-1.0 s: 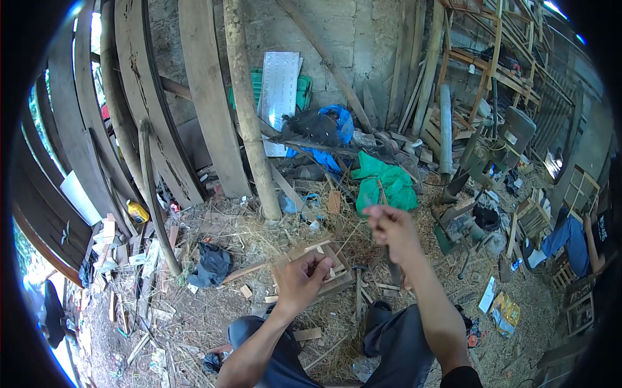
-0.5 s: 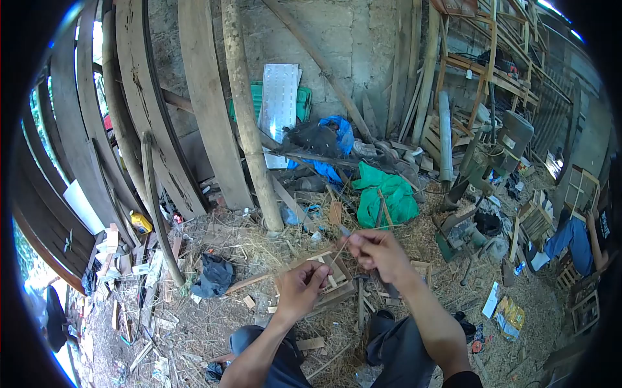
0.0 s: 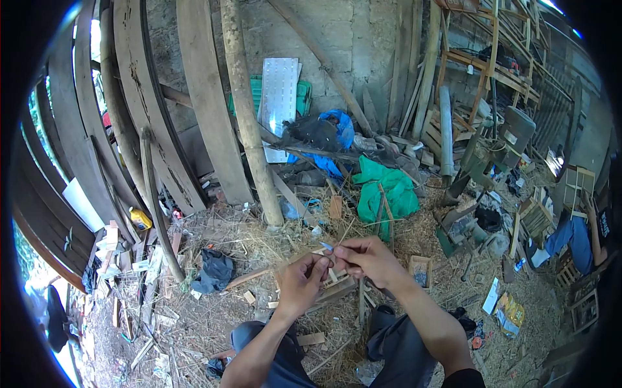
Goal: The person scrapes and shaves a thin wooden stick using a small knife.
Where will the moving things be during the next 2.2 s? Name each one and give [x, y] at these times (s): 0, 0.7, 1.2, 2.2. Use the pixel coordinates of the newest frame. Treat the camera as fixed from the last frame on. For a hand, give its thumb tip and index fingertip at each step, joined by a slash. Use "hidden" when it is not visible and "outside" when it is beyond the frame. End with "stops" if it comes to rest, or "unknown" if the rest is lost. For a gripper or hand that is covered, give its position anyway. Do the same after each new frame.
small knife: [352, 264] [354, 263] [372, 257] [356, 257]
right hand: [338, 251]/[331, 256] [338, 247]/[334, 253] [356, 234]/[350, 239] [341, 242]/[336, 250]

